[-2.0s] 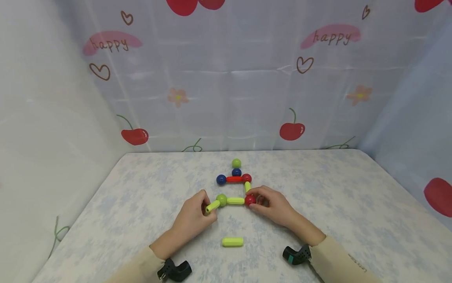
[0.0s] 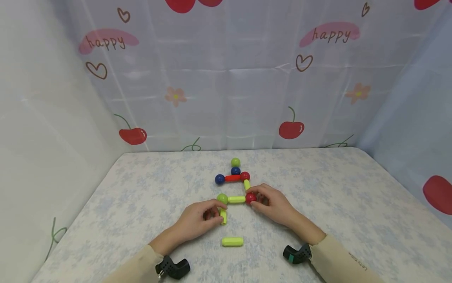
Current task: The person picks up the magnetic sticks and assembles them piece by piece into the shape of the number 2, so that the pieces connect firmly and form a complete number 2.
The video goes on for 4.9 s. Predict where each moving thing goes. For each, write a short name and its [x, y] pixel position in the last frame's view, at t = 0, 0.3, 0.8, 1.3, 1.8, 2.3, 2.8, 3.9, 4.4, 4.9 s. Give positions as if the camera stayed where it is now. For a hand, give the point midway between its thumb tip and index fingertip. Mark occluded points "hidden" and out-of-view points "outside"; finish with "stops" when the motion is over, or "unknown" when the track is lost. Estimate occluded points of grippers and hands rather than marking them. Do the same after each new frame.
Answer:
blue magnetic ball: [236, 171] [236, 171] [236, 171] [236, 171] [237, 171] [236, 171] [228, 159] [209, 212] [213, 223] [215, 225]
left hand: [228, 214] [225, 210] [221, 197] [233, 165] [240, 168] [240, 170] [231, 156] [214, 209] [217, 222] [216, 225]

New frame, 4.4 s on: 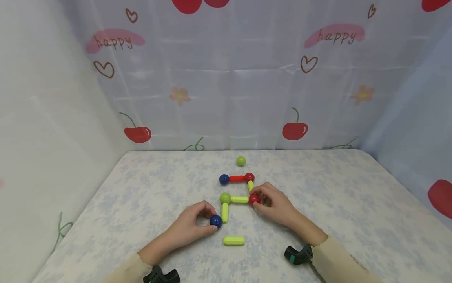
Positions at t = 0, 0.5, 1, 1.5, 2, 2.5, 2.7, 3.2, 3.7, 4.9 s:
blue magnetic ball: [215, 222] [217, 224] [217, 224] [217, 224] [220, 226] [222, 226] [222, 226] [222, 227] [226, 226] [225, 222]
left hand: [219, 221] [219, 223] [219, 223] [219, 224] [222, 225] [222, 224] [223, 224] [223, 224] [228, 224] [227, 222]
right hand: [253, 200] [252, 190] [232, 190] [228, 198] [228, 196] [229, 196] [230, 195] [234, 189] [242, 213] [244, 232]

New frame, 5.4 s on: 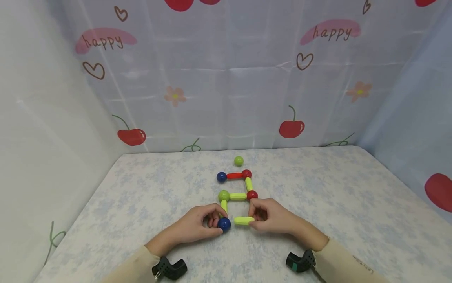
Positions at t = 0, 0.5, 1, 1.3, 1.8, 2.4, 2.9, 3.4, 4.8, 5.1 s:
lime green magnetic ball: [239, 161] [239, 161] [239, 161] [239, 161] [239, 161] [239, 161] [239, 161] [239, 164] [249, 185] [253, 200]
right hand: [252, 222] [249, 224] [249, 225] [249, 225] [248, 223] [252, 178] [242, 158] [240, 161] [249, 183] [253, 198]

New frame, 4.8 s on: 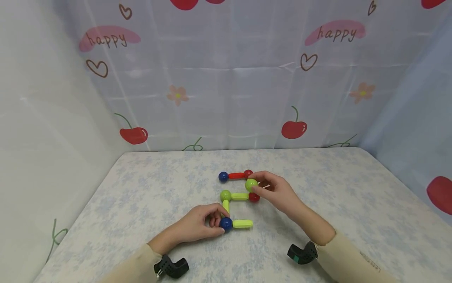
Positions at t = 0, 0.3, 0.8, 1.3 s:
lime green magnetic ball: [251, 186] [255, 200] [259, 216] [259, 222]
right hand: [251, 183] [255, 198] [259, 213] [260, 219]

